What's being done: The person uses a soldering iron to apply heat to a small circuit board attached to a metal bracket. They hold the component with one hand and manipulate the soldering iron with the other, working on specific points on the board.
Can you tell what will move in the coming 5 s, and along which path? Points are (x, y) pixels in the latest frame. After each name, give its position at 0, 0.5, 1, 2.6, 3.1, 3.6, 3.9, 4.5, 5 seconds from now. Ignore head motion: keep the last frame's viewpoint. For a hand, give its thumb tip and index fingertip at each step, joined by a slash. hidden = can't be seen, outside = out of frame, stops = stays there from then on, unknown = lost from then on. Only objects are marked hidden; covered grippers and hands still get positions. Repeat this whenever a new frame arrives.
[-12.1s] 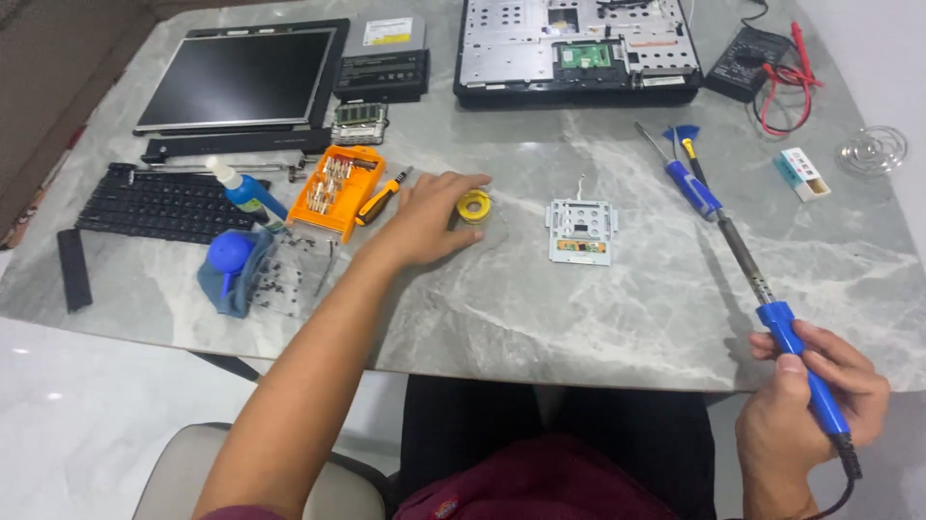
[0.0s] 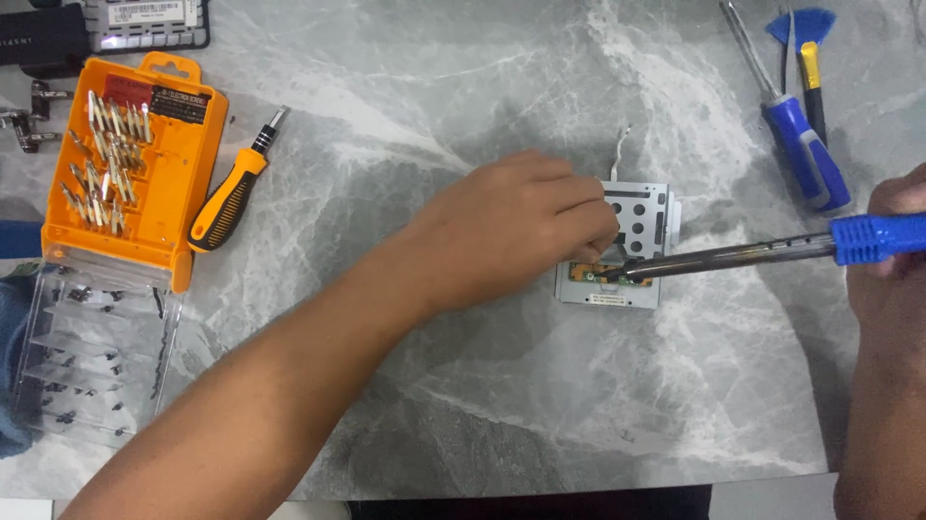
blue soldering iron: (857, 240) (848, 237) (844, 236) (837, 230) (872, 228) outside outside (795, 150) (804, 118)
metal bracket with small circuit board: (615, 244) (615, 245) (614, 245) (613, 246) (614, 246) (614, 246) (617, 250) (621, 258) (639, 224)
left hand: (585, 240)/(583, 246) (580, 231)/(586, 246) (576, 234)/(585, 245) (582, 236)/(583, 248) (598, 239)/(586, 245) (589, 232)/(579, 231) (569, 266)/(570, 231) (562, 220)/(549, 219) (571, 233)/(572, 223)
right hand: (878, 227)/(894, 250) (906, 202)/(882, 232) (902, 191)/(898, 213) (879, 192)/(875, 202) (925, 203)/outside unknown

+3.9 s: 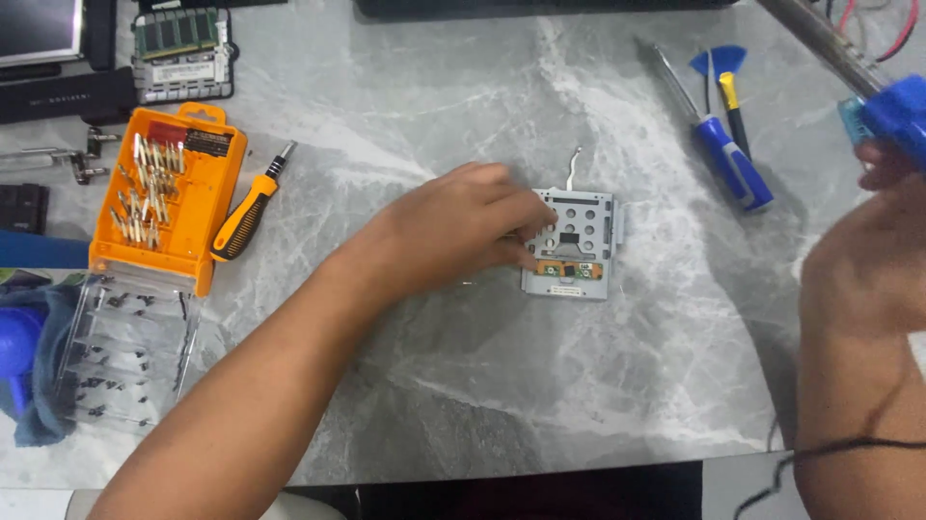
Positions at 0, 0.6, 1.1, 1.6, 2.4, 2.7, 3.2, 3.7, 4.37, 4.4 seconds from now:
blue soldering iron: (897, 110) (685, 151) (699, 128) (760, 97) (746, 235) (736, 232) (736, 238) stops
metal bracket with small circuit board: (570, 244) (568, 247) (585, 220) (562, 221) (530, 212) stops
left hand: (532, 260)/(530, 230) (520, 218)/(509, 218) (530, 231)/(530, 221) (548, 241)/(541, 240) (540, 215)/(525, 216) (546, 216)/(531, 214) (550, 209)/(536, 211) (529, 209)/(538, 218) (517, 209)/(529, 217) (517, 208)/(528, 218)
right hand: outside/(893, 157) (583, 298)/(619, 255) (613, 269)/(635, 239) (750, 174)/(731, 188) (833, 196)/(818, 225) (869, 190)/(806, 221) (805, 217)/(803, 217) (808, 215)/(803, 224) (814, 220)/(804, 229) (817, 216)/(804, 228)

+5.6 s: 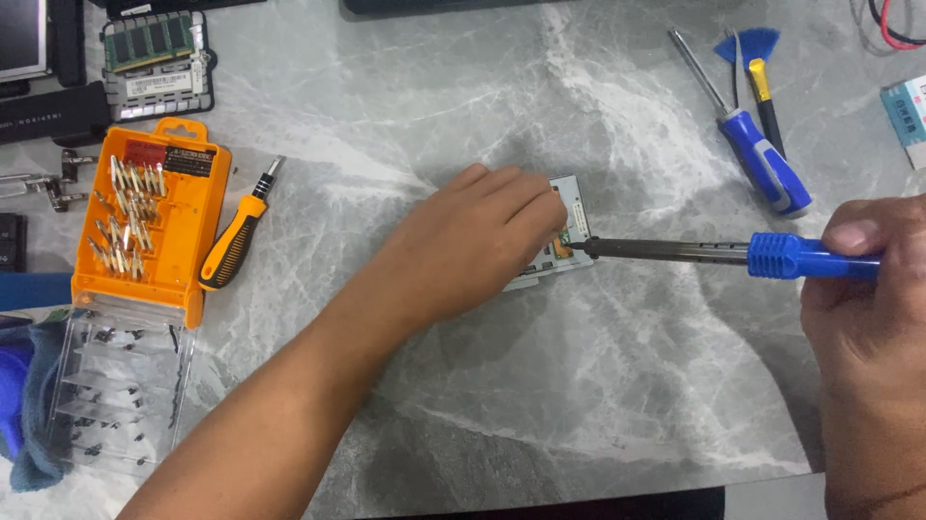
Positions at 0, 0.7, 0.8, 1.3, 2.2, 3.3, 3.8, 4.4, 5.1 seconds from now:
blue soldering iron: (768, 256) (767, 253) (872, 236) outside outside outside outside outside outside
left hand: (520, 221)/(537, 240) (517, 218)/(535, 236) (519, 221)/(532, 237) (549, 232)/(526, 246) (550, 244)/(525, 255) stops

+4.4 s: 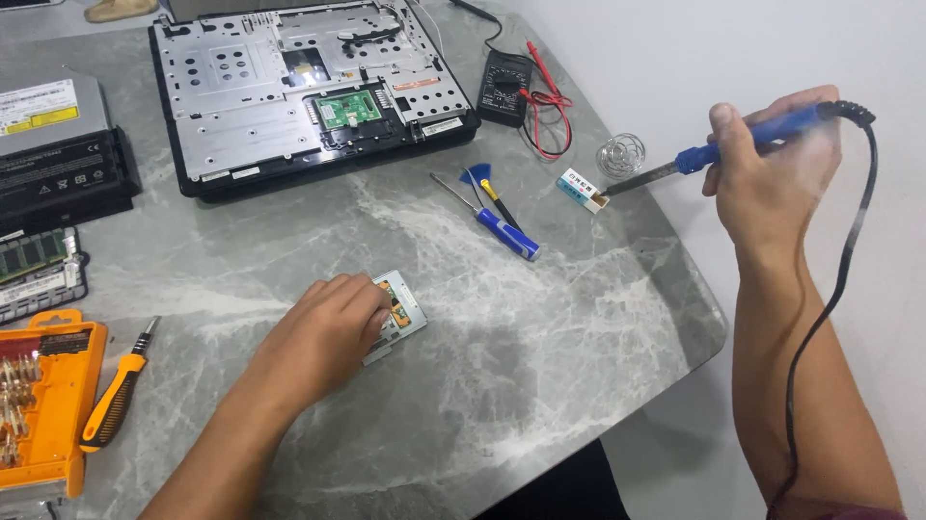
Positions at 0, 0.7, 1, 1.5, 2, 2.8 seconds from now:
blue soldering iron: (690, 160) (671, 162) (694, 156) (705, 200) (630, 208) (535, 246)
right hand: (722, 99)/(768, 121) (687, 117)/(722, 123) (730, 103)/(768, 110) (802, 145)/(745, 179) (711, 153)/(677, 181) (548, 205)/(559, 217)

